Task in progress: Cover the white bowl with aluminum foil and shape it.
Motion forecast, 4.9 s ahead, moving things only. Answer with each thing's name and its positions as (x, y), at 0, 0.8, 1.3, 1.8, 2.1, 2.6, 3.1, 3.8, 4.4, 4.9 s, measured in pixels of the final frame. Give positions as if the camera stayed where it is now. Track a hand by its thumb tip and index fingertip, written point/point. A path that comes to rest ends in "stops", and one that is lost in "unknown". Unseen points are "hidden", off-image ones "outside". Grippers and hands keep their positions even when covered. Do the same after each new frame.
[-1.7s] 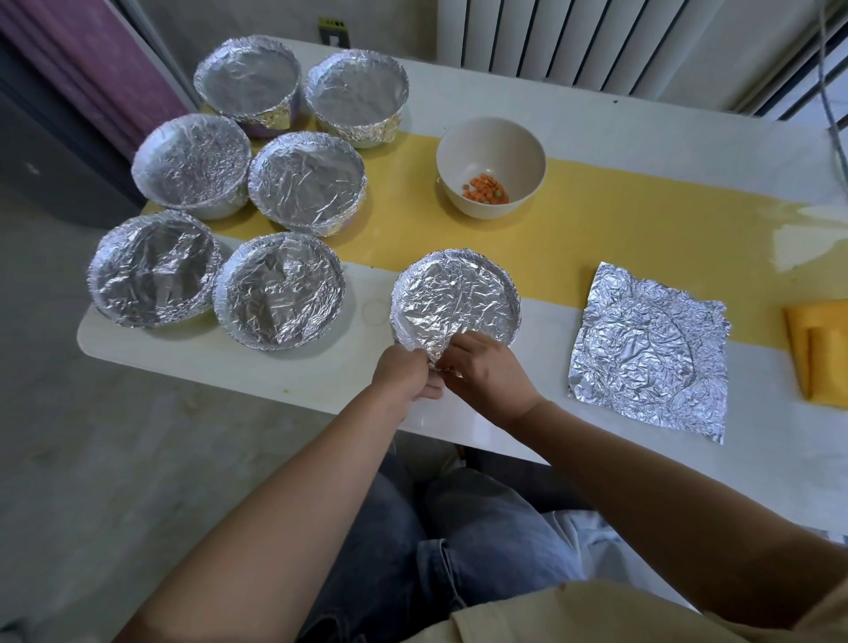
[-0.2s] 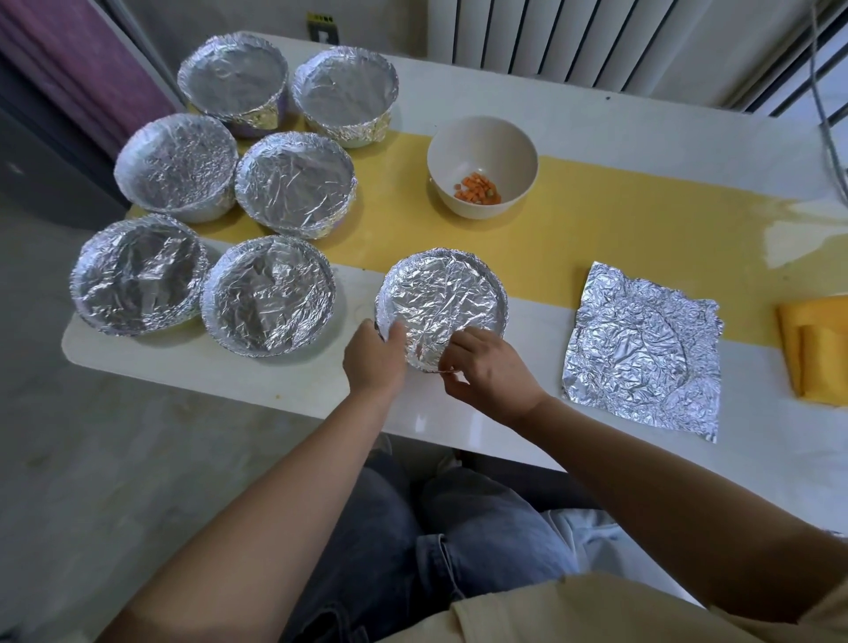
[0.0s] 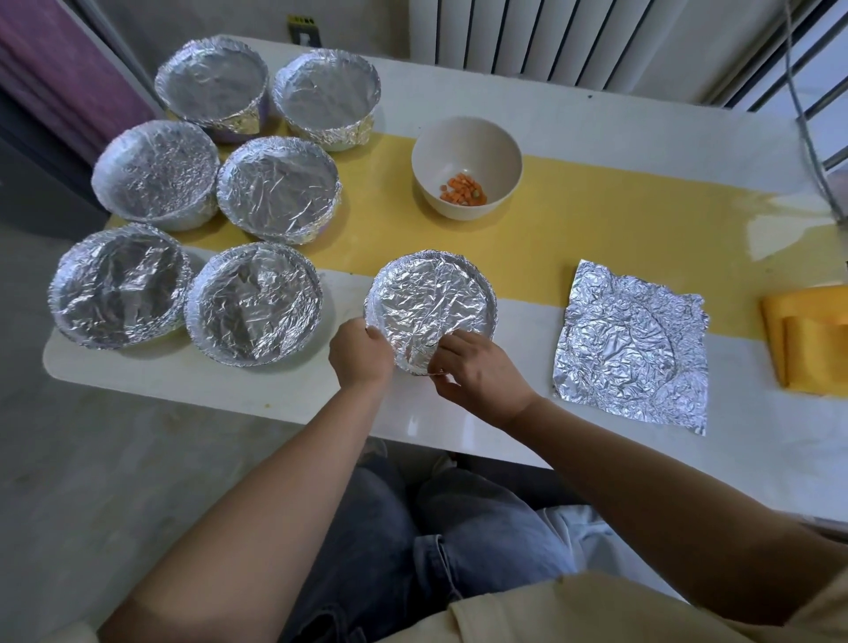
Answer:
foil-covered bowl: (431, 309) (434, 306) (437, 301) (435, 298) (434, 300) (440, 299) (437, 298) (443, 295) stops
left hand: (362, 329)/(356, 339) (370, 330)/(376, 356) (373, 325)/(381, 350) (372, 308)/(371, 339) (394, 325)/(401, 369) (404, 345)/(411, 350) (399, 339)/(410, 338) (399, 339)/(407, 348) (402, 338)/(404, 353) (406, 337)/(409, 357)
right hand: (443, 366)/(445, 373) (427, 359)/(431, 371) (418, 354)/(422, 366) (430, 377)/(432, 354) (449, 357)/(448, 364) (436, 353)/(440, 367) (454, 355)/(453, 360) (438, 360)/(437, 364) (441, 351)/(443, 362) (437, 355)/(436, 359)

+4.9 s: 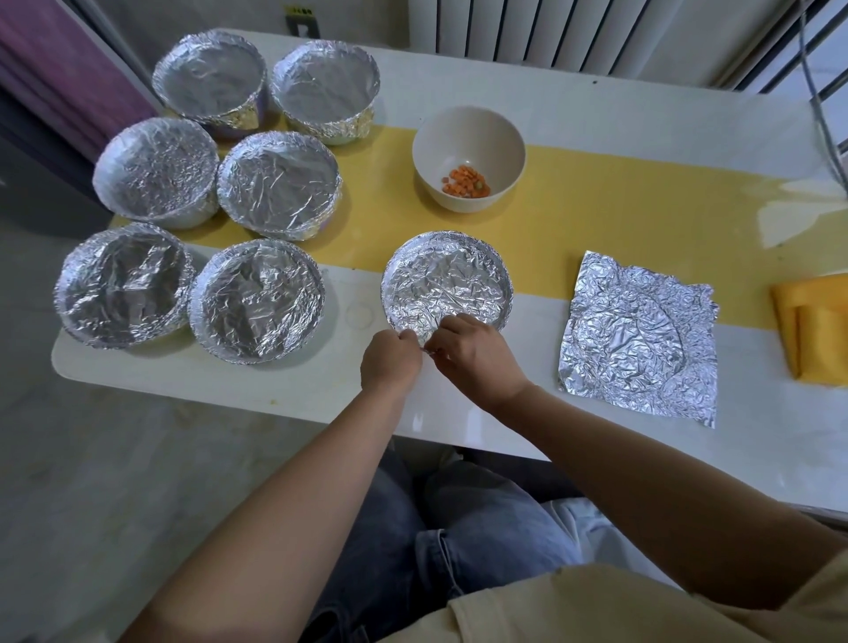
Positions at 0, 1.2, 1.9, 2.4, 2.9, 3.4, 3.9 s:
left hand: (409, 332)/(413, 352) (376, 310)/(395, 312) (393, 274)/(398, 276) (390, 266)/(399, 259) (398, 251)/(403, 242) (394, 284)/(395, 271) (394, 286)/(396, 275)
right hand: (441, 350)/(440, 354) (500, 275)/(486, 268) (493, 256)/(481, 251) (489, 253)/(475, 246) (496, 253)/(477, 255) (521, 281)/(534, 263) (514, 267)/(501, 250)

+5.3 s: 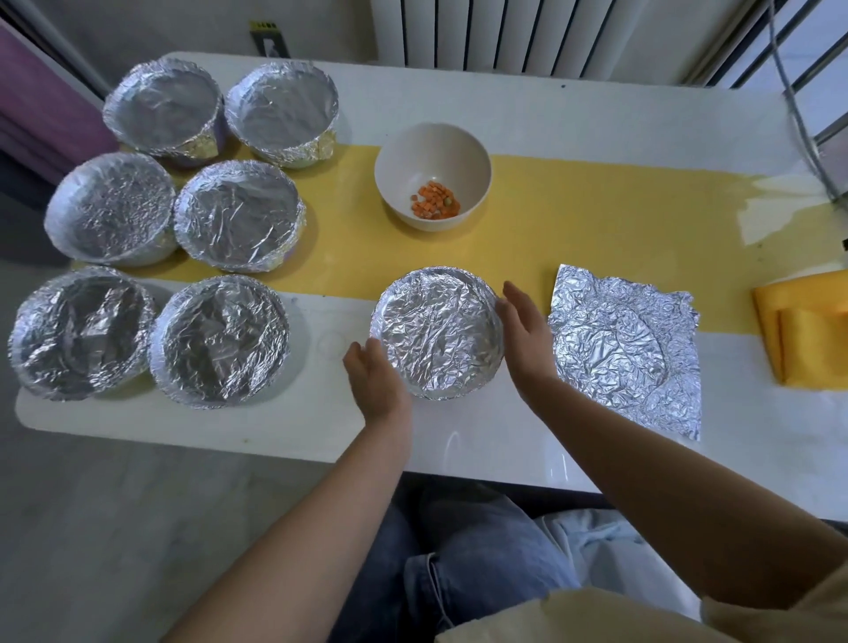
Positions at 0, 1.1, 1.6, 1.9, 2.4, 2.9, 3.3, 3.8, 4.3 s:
foil-covered bowl: (437, 331) (498, 288) (562, 218) (558, 176) (514, 164) stops
white bowl with orange pieces: (432, 176) (432, 176) (432, 176) (414, 184) (394, 236) (412, 288) (443, 328) (452, 329) (473, 334)
aluminum foil sheet: (625, 349) (625, 349) (625, 349) (625, 349) (625, 349) (625, 349) (625, 349) (625, 349) (592, 301)
left hand: (373, 344)/(376, 344) (443, 274)/(459, 288) (403, 201)/(387, 208) (369, 207)/(361, 194) (342, 235)/(343, 224) (356, 291)/(361, 276) (380, 343)/(390, 312) (397, 356)/(397, 339) (421, 365)/(429, 368)
right hand: (501, 300)/(500, 281) (555, 284)/(531, 293) (603, 247)/(584, 254) (584, 209)/(571, 220) (522, 186)/(521, 206) (471, 230)/(444, 256) (491, 290)/(470, 309) (514, 379)/(537, 362) (547, 340)/(540, 311)

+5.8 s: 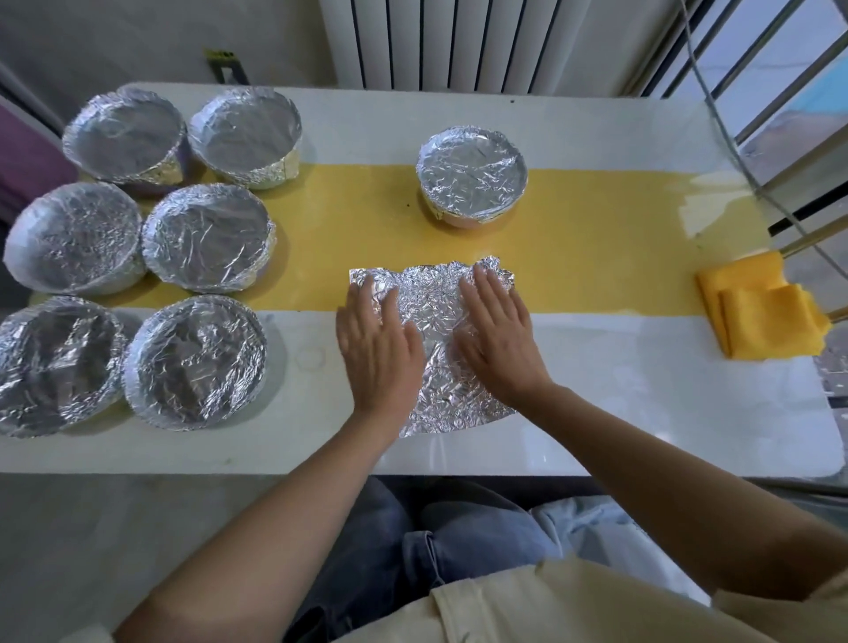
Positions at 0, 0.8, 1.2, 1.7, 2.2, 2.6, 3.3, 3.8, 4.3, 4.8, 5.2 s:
white bowl with orange pieces: hidden (443, 345) (445, 344) (452, 338) (447, 338) (455, 333) (453, 336) (456, 349) stops
aluminum foil sheet: (435, 345) (443, 348) (445, 347) (451, 343) (449, 344) (453, 343) (453, 344) (455, 353) (455, 355) stops
left hand: (405, 322)/(393, 294) (388, 307)/(395, 302) (386, 308)/(399, 324) (416, 284)/(407, 283) (432, 316)/(415, 290) (416, 310)/(403, 288) (399, 310)/(398, 292) (421, 307)/(421, 282) (414, 292)/(430, 287) (397, 322)/(401, 316) (437, 295)/(441, 280)
right hand: (459, 326)/(467, 279) (489, 297)/(487, 283) (495, 295)/(480, 303) (517, 328)/(507, 328) (461, 298)/(459, 267) (471, 279)/(464, 265) (480, 279)/(466, 285) (484, 311)/(486, 290) (498, 300)/(481, 295) (462, 280)/(472, 279) (497, 323)/(505, 303)

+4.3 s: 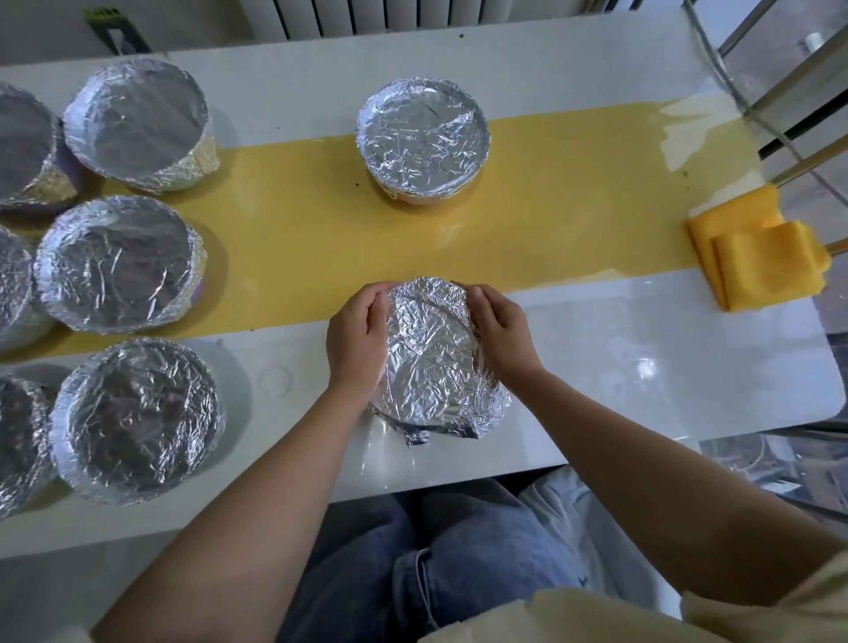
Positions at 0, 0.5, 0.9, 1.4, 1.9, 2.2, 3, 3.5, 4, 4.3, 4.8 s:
white bowl with orange pieces: (435, 353) (441, 357) (440, 359) (441, 353) (450, 348) (450, 348) (445, 336) (445, 339) (455, 347) (454, 347) (449, 323)
aluminum foil sheet: (435, 355) (442, 358) (440, 361) (442, 357) (452, 349) (450, 350) (445, 336) (445, 339) (455, 347) (454, 347) (449, 324)
left hand: (377, 295)/(396, 285) (363, 335)/(367, 325) (405, 296)/(407, 276) (389, 298)/(404, 310) (378, 323)/(381, 318) (407, 291)/(418, 274) (375, 311)/(370, 295) (372, 312)/(378, 315) (391, 293)/(402, 302) (389, 292)/(399, 314) (397, 279)/(395, 268)
right hand: (474, 291)/(454, 286) (430, 275)/(443, 269) (477, 320)/(483, 294) (485, 299)/(470, 300) (461, 275)/(464, 265) (500, 312)/(499, 287) (486, 284)/(476, 268) (484, 278)/(477, 295) (439, 273)/(433, 282) (438, 271)/(443, 289) (482, 256)/(471, 263)

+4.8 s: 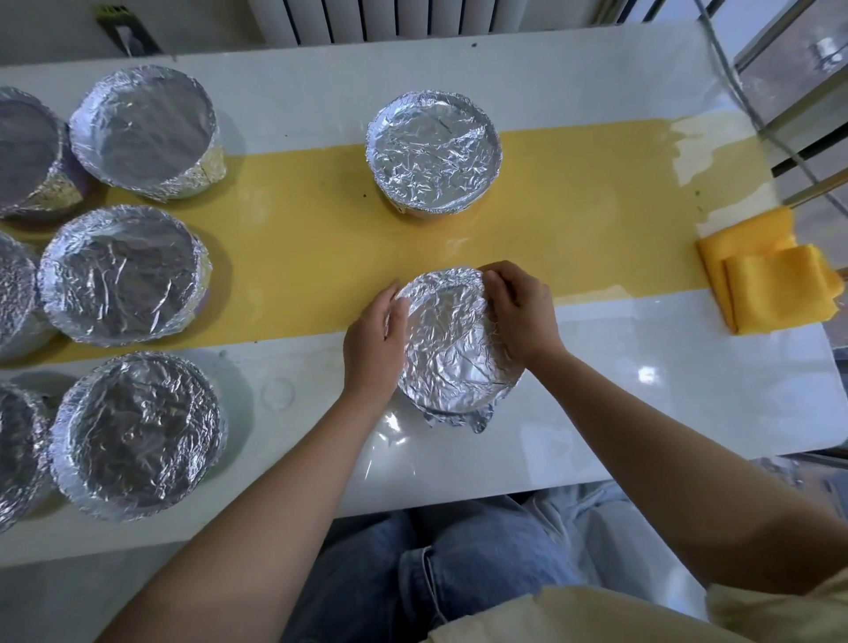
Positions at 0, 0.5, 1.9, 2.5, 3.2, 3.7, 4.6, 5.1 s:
white bowl with orange pieces: (454, 342) (460, 334) (457, 329) (461, 324) (454, 320) (455, 319) (456, 319) (450, 323)
aluminum foil sheet: (454, 343) (460, 327) (457, 325) (461, 319) (454, 316) (454, 315) (455, 314) (450, 318)
left hand: (404, 297)/(401, 284) (390, 329)/(379, 351) (415, 368)/(412, 406) (398, 356)/(397, 374) (386, 341)/(389, 361) (387, 343)/(389, 362) (401, 356)/(411, 372) (395, 349)/(397, 363)
right hand: (490, 276)/(479, 281) (415, 398)/(433, 373) (443, 396)/(453, 403) (431, 384)/(440, 396) (422, 397)/(442, 391) (437, 396)/(438, 395) (439, 390)/(444, 397) (435, 403)/(447, 383)

